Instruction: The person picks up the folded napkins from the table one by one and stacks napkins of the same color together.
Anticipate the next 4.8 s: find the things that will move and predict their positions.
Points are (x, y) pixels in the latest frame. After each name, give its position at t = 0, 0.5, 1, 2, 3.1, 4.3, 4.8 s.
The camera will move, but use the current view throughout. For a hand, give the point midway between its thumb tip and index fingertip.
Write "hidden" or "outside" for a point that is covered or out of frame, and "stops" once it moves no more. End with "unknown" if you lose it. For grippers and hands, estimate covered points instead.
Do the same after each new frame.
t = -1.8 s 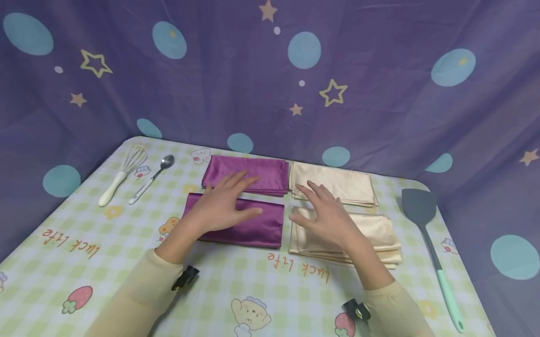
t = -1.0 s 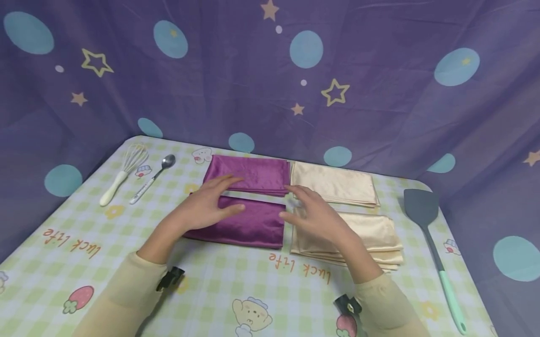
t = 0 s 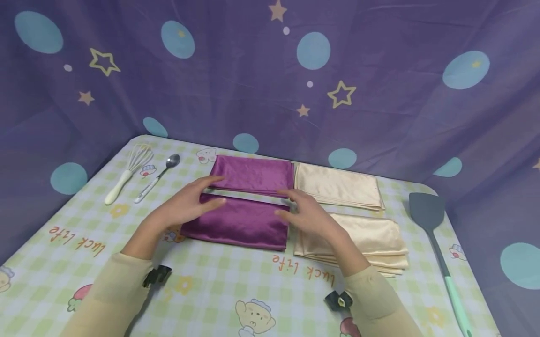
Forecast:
folded purple satin napkin: (238, 223) (238, 223) (237, 222) (237, 223) (239, 222) (243, 216) (244, 211)
left hand: (218, 188) (211, 192) (200, 197) (196, 201) (196, 198) (198, 194) (199, 188)
right hand: (270, 201) (271, 208) (274, 212) (274, 213) (275, 208) (280, 202) (281, 197)

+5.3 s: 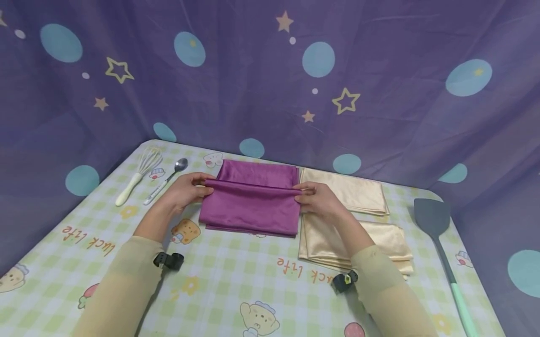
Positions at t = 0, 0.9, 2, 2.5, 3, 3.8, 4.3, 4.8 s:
folded purple satin napkin: (251, 207) (255, 196) (255, 184) (255, 181) stops
left hand: (208, 184) (213, 174) (215, 164) (217, 161) (217, 160) (212, 158) (204, 155) (213, 154)
right hand: (288, 194) (290, 180) (288, 173) (289, 169) (289, 168) (303, 167) (319, 168) (332, 174)

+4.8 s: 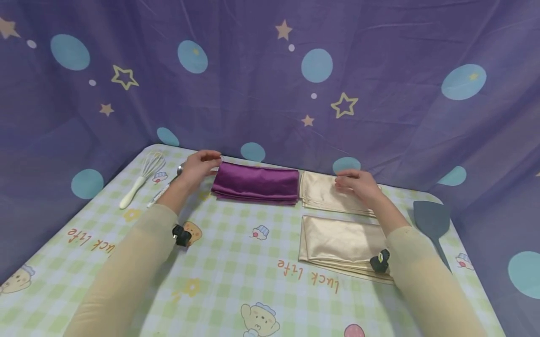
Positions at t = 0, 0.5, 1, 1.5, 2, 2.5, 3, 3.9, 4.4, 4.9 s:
left hand: (214, 157) (239, 169) (262, 183) (282, 199) (293, 208) (297, 215) (299, 218) (305, 223) stops
right hand: (332, 176) (344, 186) (360, 196) (374, 203) (380, 209) (385, 219) (387, 229) stops

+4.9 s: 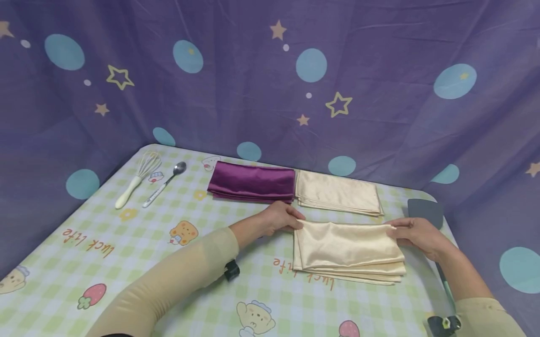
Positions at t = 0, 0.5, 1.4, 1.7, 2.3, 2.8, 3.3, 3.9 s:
folded cream satin napkin: (348, 249) (346, 240) (343, 223) (342, 218) (341, 207) (341, 202) (341, 199) (340, 196)
left hand: (298, 224) (298, 213) (298, 194) (299, 188) (300, 180) (300, 176) (299, 174) (296, 171)
right hand: (379, 228) (381, 222) (381, 208) (379, 203) (376, 195) (376, 191) (373, 185) (371, 182)

